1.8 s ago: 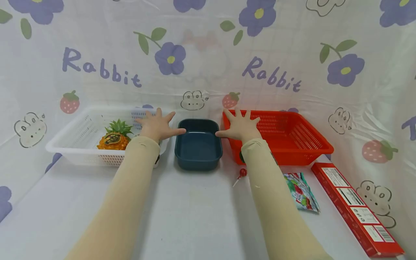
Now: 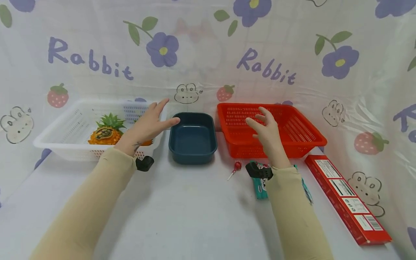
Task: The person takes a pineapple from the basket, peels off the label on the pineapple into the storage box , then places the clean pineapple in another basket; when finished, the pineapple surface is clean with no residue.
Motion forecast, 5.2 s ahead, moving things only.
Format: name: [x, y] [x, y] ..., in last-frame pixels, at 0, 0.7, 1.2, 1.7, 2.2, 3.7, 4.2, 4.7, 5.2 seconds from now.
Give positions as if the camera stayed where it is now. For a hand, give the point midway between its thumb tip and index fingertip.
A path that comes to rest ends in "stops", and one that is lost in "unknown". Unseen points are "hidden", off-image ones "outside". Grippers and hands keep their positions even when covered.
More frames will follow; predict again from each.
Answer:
small orange pineapple: [145, 140] [145, 140] [145, 140] [145, 140] [145, 140] [147, 132] [145, 130] [143, 124] [144, 112]
round black and gold label: hidden hidden hidden [135, 134] [135, 134] hidden hidden hidden [138, 105]
left hand: [181, 111] [169, 118] [160, 118] [158, 123] [156, 125] [153, 136] [154, 134] [152, 125] [156, 113]
right hand: [253, 114] [279, 135] [276, 140] stops

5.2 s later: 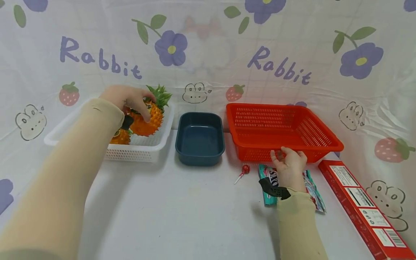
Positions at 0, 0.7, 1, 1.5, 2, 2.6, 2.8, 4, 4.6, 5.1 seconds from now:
small orange pineapple: [148, 116] [173, 127] [190, 150] [194, 193] [197, 197] [196, 194] [195, 193] [192, 191] [191, 185] [193, 182]
round black and gold label: [146, 105] [165, 124] [172, 150] [178, 189] [183, 191] [181, 188] [179, 187] [181, 184] [179, 178] [182, 175]
left hand: [163, 113] [180, 129] [190, 154] [192, 191] [194, 193] [197, 182] [196, 180] [187, 183] [186, 179] [188, 174]
right hand: [288, 145] [287, 144] [288, 146] [288, 146] [299, 144] [231, 155] [222, 178] [219, 186] [217, 181] [218, 178]

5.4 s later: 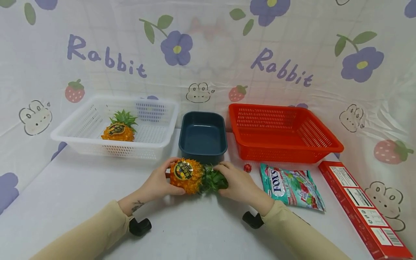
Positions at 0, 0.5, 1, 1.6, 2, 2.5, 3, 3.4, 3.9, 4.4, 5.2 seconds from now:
round black and gold label: [183, 170] [181, 168] [180, 168] [178, 167] [177, 166] [179, 165] [193, 125] [203, 127] [209, 136] [210, 152] hidden
right hand: [219, 175] [216, 169] [192, 143] [182, 158] [183, 157] [186, 158] [202, 126] [214, 129] [217, 139] [219, 141] [190, 151]

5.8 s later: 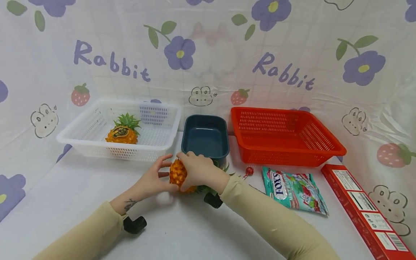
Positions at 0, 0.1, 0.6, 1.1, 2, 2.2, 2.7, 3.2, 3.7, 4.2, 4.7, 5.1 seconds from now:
small orange pineapple: [191, 177] [191, 177] [190, 179] [189, 178] [188, 187] [187, 194] [197, 204] [200, 203] [201, 202] [208, 205] [211, 206] [212, 186]
left hand: [182, 166] [176, 162] [123, 143] [115, 136] [116, 138] stops
right hand: [184, 169] [184, 169] [183, 172] [183, 172] [179, 186] [183, 195] [201, 207] [194, 183] [190, 191] [199, 199] [204, 200] [208, 182]

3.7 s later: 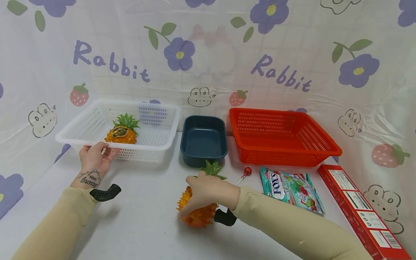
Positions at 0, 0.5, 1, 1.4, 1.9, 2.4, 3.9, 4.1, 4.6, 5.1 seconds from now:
small orange pineapple: [200, 201] [206, 204] [210, 205] [212, 185] [243, 114] [259, 111] [256, 137] stops
right hand: [189, 191] [198, 199] [203, 199] [208, 181] [238, 118] [253, 115] [246, 133] [246, 129] [263, 115] [300, 138]

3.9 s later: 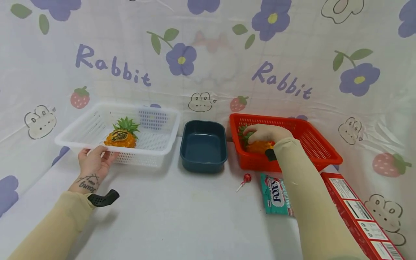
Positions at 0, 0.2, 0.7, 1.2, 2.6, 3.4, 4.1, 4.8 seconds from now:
right hand: [246, 139] [247, 135] [264, 121] [300, 145] [300, 154] stops

